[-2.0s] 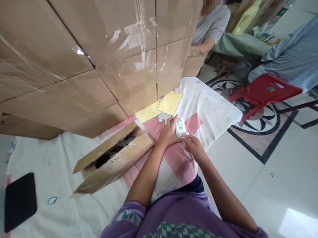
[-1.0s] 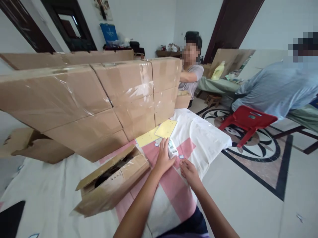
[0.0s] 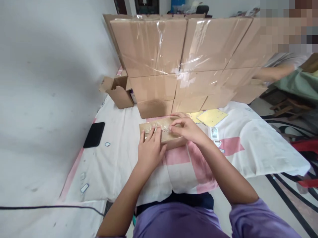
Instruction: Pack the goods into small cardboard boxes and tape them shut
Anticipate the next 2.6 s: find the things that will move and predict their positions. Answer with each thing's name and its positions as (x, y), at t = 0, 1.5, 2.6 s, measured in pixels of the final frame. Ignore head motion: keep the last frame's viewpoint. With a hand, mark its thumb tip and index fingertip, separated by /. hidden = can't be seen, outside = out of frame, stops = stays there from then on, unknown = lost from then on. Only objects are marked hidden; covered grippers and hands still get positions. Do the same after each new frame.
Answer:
strip of clear tape: (169, 128) (160, 130) hidden
left hand: (163, 143)/(162, 128) (165, 145)/(164, 133) (166, 147)/(168, 138)
right hand: (169, 128)/(169, 129) (163, 126)/(166, 123) (226, 131)/(223, 130)

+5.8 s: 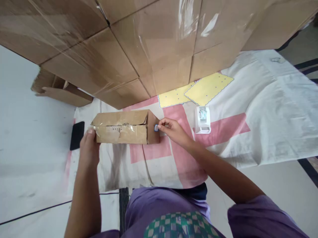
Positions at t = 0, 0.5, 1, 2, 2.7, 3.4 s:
small taped cardboard box: (125, 128) (127, 130) (126, 130) (124, 133) (124, 134) (122, 131)
small blue-edged white label: (157, 128) (156, 130) (154, 136) (150, 142) hidden hidden
left hand: (92, 127)/(100, 123) (93, 130)/(102, 125) (98, 140)/(95, 133) unknown
right hand: (157, 126)/(159, 128) (155, 129)/(157, 131) (155, 133)/(151, 116) (152, 139)/(147, 127) (151, 140)/(146, 128) (150, 145)/(149, 130)

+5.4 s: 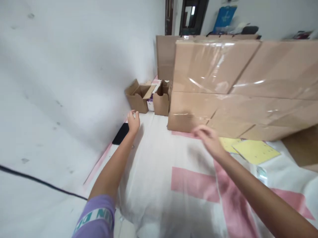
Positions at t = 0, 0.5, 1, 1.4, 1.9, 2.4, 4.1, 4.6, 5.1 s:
small cardboard box with ragged flaps: (139, 97) (141, 94) (142, 94) (129, 89) (177, 158) (216, 157) hidden (207, 162) (210, 163)
purple and white tissue pack: (151, 104) (151, 99) (151, 102) (145, 99) (174, 193) (214, 190) (237, 130) (267, 158) (223, 154)
left hand: (137, 112)/(137, 111) (134, 104)/(135, 102) (134, 103)/(136, 103) (113, 97)/(119, 101) unknown
right hand: (197, 130)/(195, 133) (149, 104)/(153, 98) (153, 102)/(152, 99) (144, 105)/(141, 102) (153, 194)/(146, 191) (202, 202)/(197, 194) (251, 128)/(245, 124) (236, 128)/(216, 133) unknown

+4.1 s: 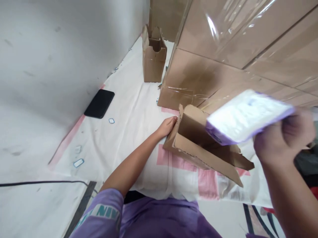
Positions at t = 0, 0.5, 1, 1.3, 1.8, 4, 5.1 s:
small cardboard box with ragged flaps: hidden (196, 142) (202, 145) (200, 145) (201, 153) (200, 144) (195, 142)
purple and white tissue pack: (247, 117) (264, 147) (218, 138) (200, 134) (189, 143) hidden hidden
right hand: (264, 116)/(257, 111) (241, 114)/(214, 116) unknown

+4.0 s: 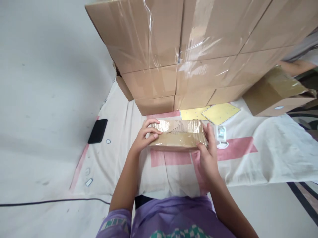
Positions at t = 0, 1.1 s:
left hand: (158, 134)/(161, 133) (222, 162)/(220, 152)
right hand: (198, 142)/(208, 124) (230, 130)/(226, 127)

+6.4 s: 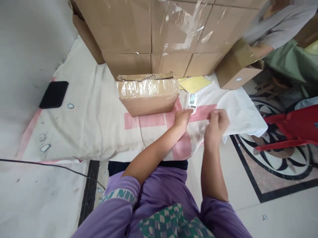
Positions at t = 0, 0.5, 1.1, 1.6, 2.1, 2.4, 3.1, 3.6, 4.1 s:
strip of clear tape: hidden (188, 111) (192, 111) (193, 113) (190, 115) (191, 114) (151, 119) (144, 83) (151, 83)
left hand: (193, 111)/(192, 114) (185, 112)/(186, 110) (190, 114)/(185, 98) (191, 113)/(185, 97) (189, 112)/(185, 99) (189, 111)/(188, 106) (141, 115)/(144, 118) (143, 77)/(141, 87) (149, 84)/(145, 88)
right hand: (209, 110)/(206, 113) (192, 109)/(194, 117) (194, 111)/(192, 115) (193, 113)/(194, 120) (190, 119)/(189, 124) (191, 113)/(190, 120) (161, 121)/(160, 122) (158, 92)/(154, 84) (158, 90)/(155, 84)

